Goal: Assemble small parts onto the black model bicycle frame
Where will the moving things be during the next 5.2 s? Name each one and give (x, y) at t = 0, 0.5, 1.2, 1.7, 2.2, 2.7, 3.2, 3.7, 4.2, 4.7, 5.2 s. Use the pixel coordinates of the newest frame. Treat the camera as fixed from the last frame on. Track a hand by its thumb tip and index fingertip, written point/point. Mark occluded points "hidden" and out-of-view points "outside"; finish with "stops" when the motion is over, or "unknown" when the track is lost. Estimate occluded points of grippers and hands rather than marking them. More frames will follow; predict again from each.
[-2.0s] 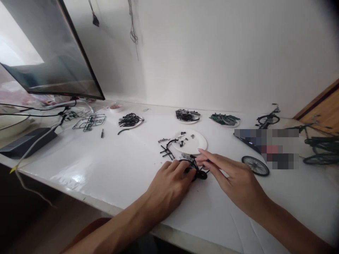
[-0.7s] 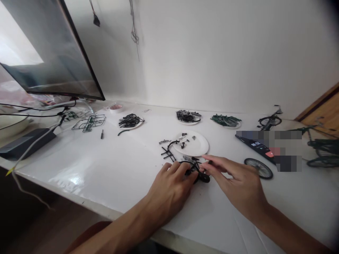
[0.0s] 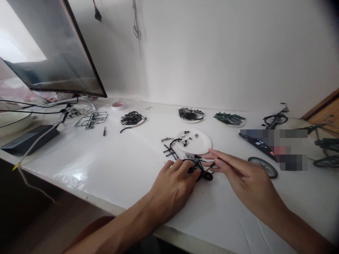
thin black-handled screwdriver: (211, 166) (211, 167) (214, 161) (215, 164) (210, 162) (212, 165) (224, 162) (218, 175) (218, 174) (228, 154) (217, 161)
right hand: (216, 162)/(209, 151) (216, 162)/(207, 151) (214, 163)/(209, 149) (212, 163)/(208, 161) (214, 163)/(206, 152) (212, 164)/(206, 158) (221, 157)/(217, 161) (205, 177)/(202, 173) (205, 177)/(203, 173) (227, 153)/(217, 152) (214, 157)/(212, 159)

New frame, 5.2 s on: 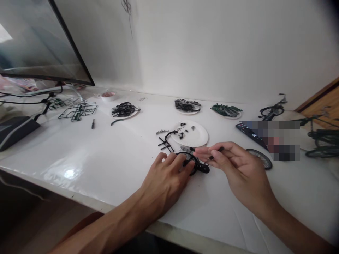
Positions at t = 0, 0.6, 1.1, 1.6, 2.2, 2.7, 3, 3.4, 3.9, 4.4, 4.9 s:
thin black-handled screwdriver: (216, 153) (213, 154) (213, 155) (211, 158) (210, 154) (210, 155) (209, 155) (209, 160) (207, 161) (206, 160) (211, 154)
left hand: (190, 172)/(194, 164) (190, 172)/(195, 164) (189, 172)/(194, 164) (190, 172)/(196, 163) (188, 173)/(195, 163) (188, 176)/(195, 167) (190, 177)/(196, 166) (188, 176)/(195, 166) (189, 180)/(201, 173) (188, 180)/(201, 173) (191, 178)/(200, 173)
right hand: (213, 149)/(210, 152) (209, 151)/(206, 153) (207, 155)/(203, 148) (210, 158)/(203, 148) (213, 155)/(202, 144) (210, 155)/(202, 144) (212, 154)/(202, 145) (214, 155)/(202, 143) (211, 154)/(202, 148) (210, 156)/(201, 151) (205, 154)/(210, 157)

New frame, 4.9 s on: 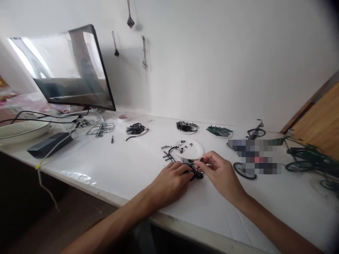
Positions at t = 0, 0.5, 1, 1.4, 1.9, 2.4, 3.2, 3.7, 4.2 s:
thin black-handled screwdriver: (201, 161) (210, 171) (210, 176) (209, 176) (210, 176) (210, 177) (212, 178) (212, 177) (215, 181)
left hand: (189, 180)/(195, 177) (196, 159)/(195, 163) (194, 173)/(196, 167) (195, 184)/(198, 168) (196, 184)/(198, 171) (193, 182)/(196, 171) (194, 184)/(195, 169) (195, 180)/(194, 170) (194, 180)/(195, 173)
right hand: (197, 161)/(201, 164) (200, 176)/(199, 170) (200, 179)/(199, 177) (201, 179)/(198, 175) (200, 179)/(197, 176) (199, 178)/(198, 177) (200, 179)/(199, 177) (201, 178)/(200, 176) (205, 184)/(209, 184)

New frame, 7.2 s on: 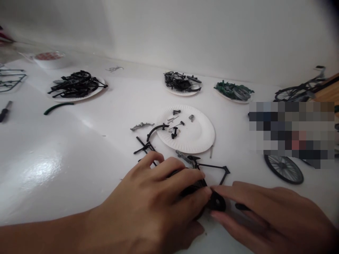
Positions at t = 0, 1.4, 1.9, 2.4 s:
thin black-handled screwdriver: (244, 207) (255, 212) (266, 217) (258, 217)
left hand: (207, 214)/(211, 193) (205, 221)/(211, 194) stops
right hand: (219, 211)/(215, 197) (243, 206)/(225, 194) (252, 207)/(230, 192) (243, 209)/(225, 194)

